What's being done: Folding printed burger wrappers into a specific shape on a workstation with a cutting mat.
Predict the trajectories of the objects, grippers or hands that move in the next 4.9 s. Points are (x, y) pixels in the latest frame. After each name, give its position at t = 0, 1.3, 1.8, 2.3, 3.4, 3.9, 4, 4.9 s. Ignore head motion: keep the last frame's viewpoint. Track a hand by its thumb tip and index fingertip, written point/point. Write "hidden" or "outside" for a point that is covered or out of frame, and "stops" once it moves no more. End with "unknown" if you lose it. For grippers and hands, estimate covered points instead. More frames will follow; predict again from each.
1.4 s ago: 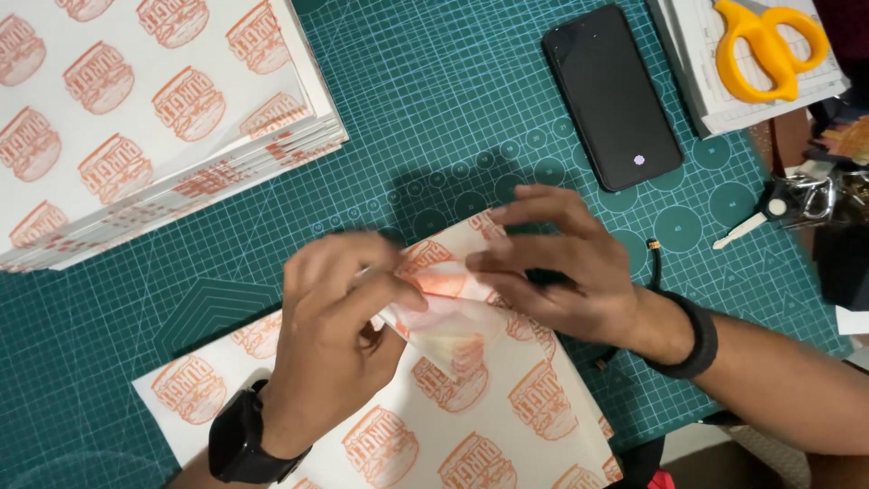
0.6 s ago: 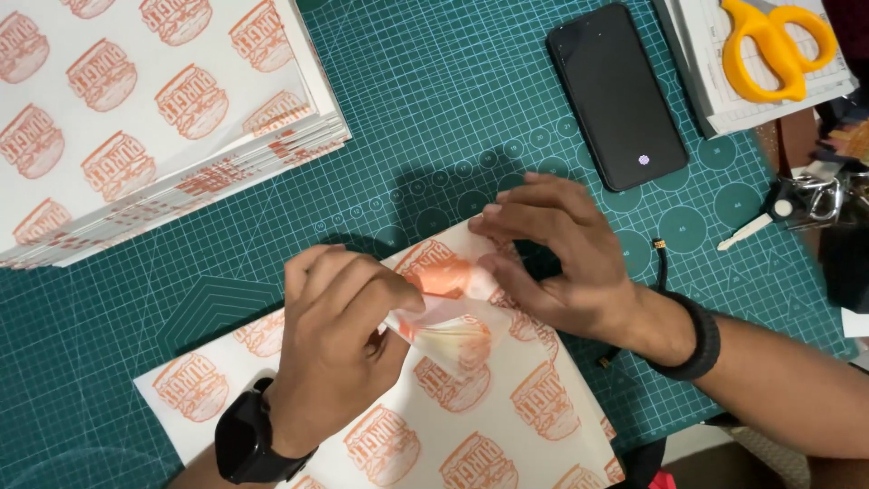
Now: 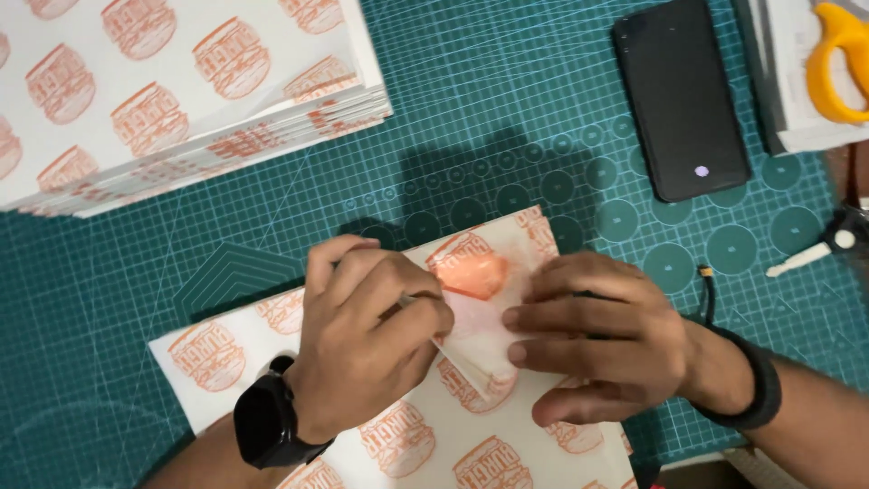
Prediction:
bunch of printed burger wrappers: (414, 378) (391, 389) (395, 387) (397, 385) stops
left hand: (416, 290)/(439, 330) (432, 301)/(444, 328) (451, 307)/(467, 281) (443, 303)/(466, 288) (455, 337)/(466, 336) (455, 335)/(464, 346) (454, 334)/(464, 346) (405, 302)/(429, 316)
right hand: (542, 424)/(517, 354) (570, 327)/(562, 271) (572, 330)/(561, 274) (570, 329)/(562, 272) (581, 323)/(565, 268) (581, 317)/(565, 273) (578, 317)/(562, 274) (531, 277)/(549, 236)

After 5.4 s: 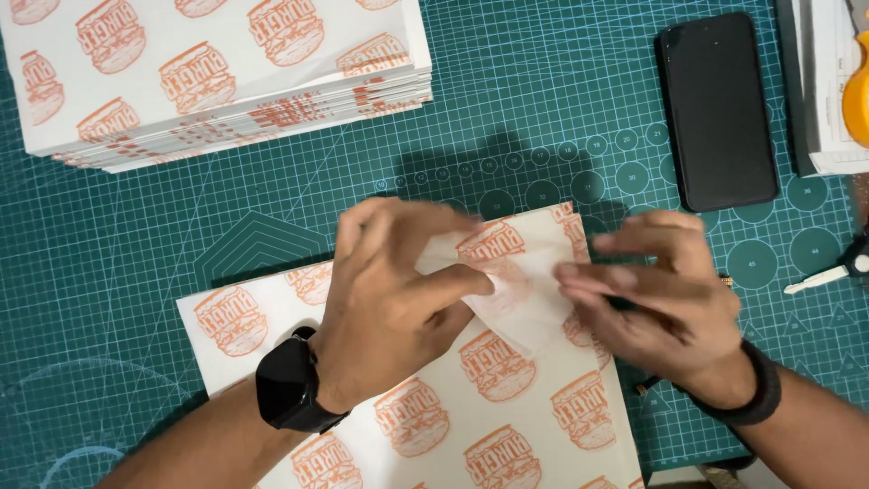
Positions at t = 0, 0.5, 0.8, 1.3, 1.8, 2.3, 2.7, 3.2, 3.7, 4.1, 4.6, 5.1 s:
left hand: (454, 276)/(483, 293) (446, 281)/(481, 279) (445, 277)/(478, 296) (445, 280)/(474, 280) (441, 285)/(476, 286) (437, 280)/(475, 291) (470, 277)/(489, 285) (447, 283)/(479, 281) (447, 279)/(481, 279) (448, 283)/(483, 276) (446, 282)/(481, 285) (440, 288)/(479, 286)
right hand: (568, 287)/(571, 267) (581, 279)/(605, 247) (576, 293)/(588, 275) (579, 272)/(615, 234) (561, 258)/(601, 208) (564, 281)/(584, 261) (560, 281)/(597, 257) (574, 289)/(594, 264) (567, 261)/(597, 223) (577, 272)/(604, 255) (563, 252)/(580, 231) (561, 286)/(602, 278)

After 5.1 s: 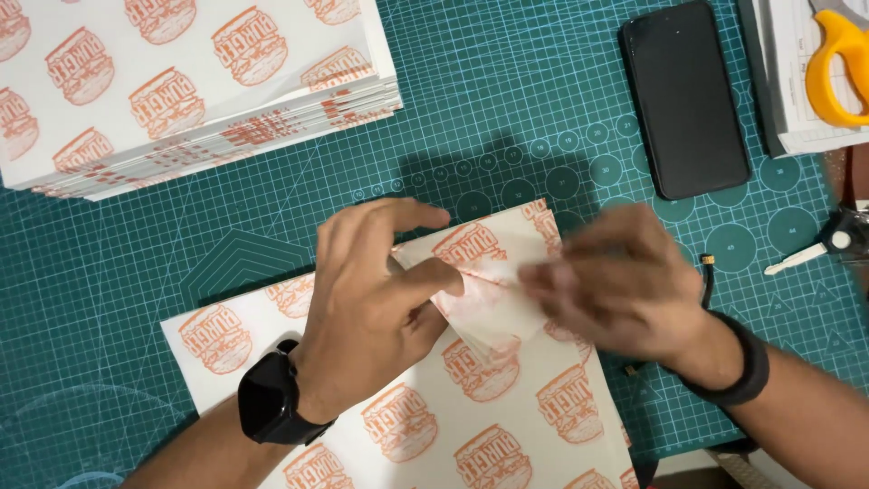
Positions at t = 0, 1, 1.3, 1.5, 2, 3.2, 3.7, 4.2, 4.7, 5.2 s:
left hand: (416, 292)/(451, 288) (408, 287)/(455, 293) (422, 277)/(454, 299) (411, 285)/(453, 276) (417, 286)/(457, 284) (424, 281)/(461, 285) (430, 288)/(460, 282) (419, 281)/(446, 284) (431, 283)/(457, 285) (419, 288)/(453, 284)
right hand: (537, 282)/(569, 272) (547, 259)/(563, 232) (526, 246)/(545, 218) (529, 263)/(548, 239) (525, 264)/(538, 238) (521, 262)/(537, 232) (538, 289)/(542, 269) (533, 245)/(546, 212) (532, 255)/(540, 226) (526, 263)/(535, 234)

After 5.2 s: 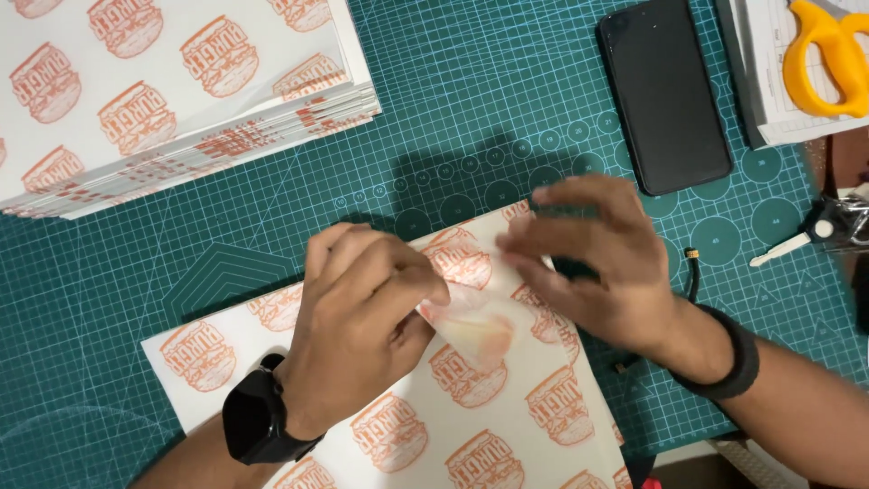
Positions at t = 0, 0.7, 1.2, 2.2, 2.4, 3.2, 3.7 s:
left hand: (402, 296)/(435, 291) (411, 293)/(431, 285) (409, 290)/(434, 282) (396, 298)/(436, 300) (408, 299)/(431, 293) (399, 293)/(443, 302) (411, 282)/(423, 329)
right hand: (510, 266)/(516, 237) (522, 268)/(532, 235) (517, 253)/(525, 216) (516, 284)/(515, 276) (514, 258)/(521, 231) (501, 290)/(516, 281) (543, 310)/(550, 267)

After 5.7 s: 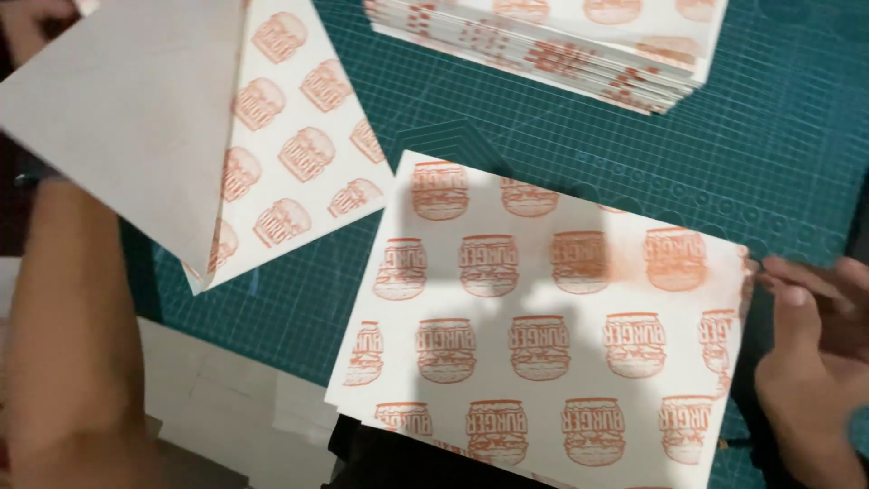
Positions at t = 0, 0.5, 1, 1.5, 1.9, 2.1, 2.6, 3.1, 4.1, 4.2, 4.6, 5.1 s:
bunch of printed burger wrappers: hidden (267, 138) (235, 137) (329, 155) stops
right hand: (795, 286)/(840, 260) (799, 288)/(837, 260) (782, 295)/(818, 278) (736, 298)/(806, 270) (718, 323)/(767, 314) (741, 299)/(822, 268) (714, 294)/(796, 257) (702, 313)/(741, 294) (704, 299)/(753, 263) (691, 333)/(749, 317) (695, 338)/(767, 313) (752, 356)/(743, 308)

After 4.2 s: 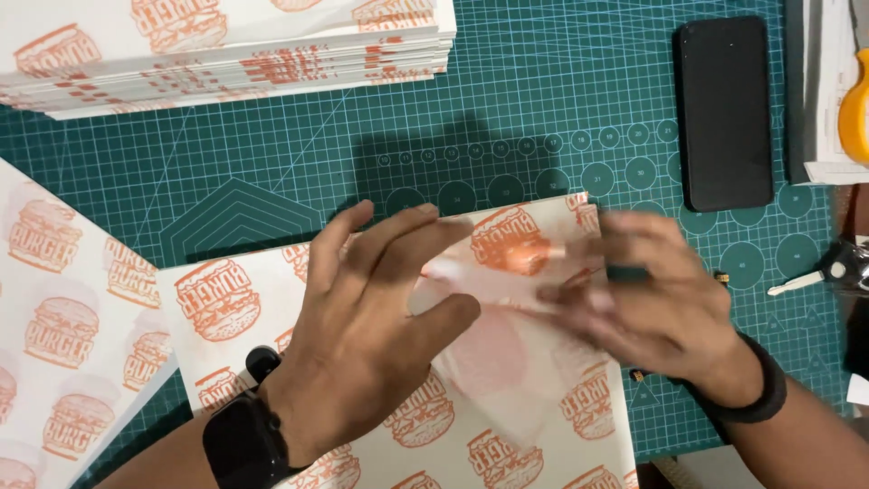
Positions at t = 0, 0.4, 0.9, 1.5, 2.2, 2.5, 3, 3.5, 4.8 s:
bunch of printed burger wrappers: (410, 374) (411, 370) (413, 371) (416, 373) (419, 372) (415, 373) (418, 371) (421, 362) (436, 352)
left hand: (436, 292)/(461, 309) (458, 297)/(461, 310) (456, 290)/(456, 326) (456, 289)/(480, 298) (459, 298)/(479, 327) (443, 287)/(474, 299) (447, 287)/(464, 303) (464, 307)/(470, 323) (426, 304)/(462, 332)
right hand: (555, 313)/(587, 296) (559, 319)/(599, 288) (608, 329)/(587, 272) (563, 269)/(609, 202) (582, 270)/(631, 184) (590, 310)/(595, 275) (608, 332)/(631, 262) (615, 292)/(602, 226) (588, 272)/(608, 220)

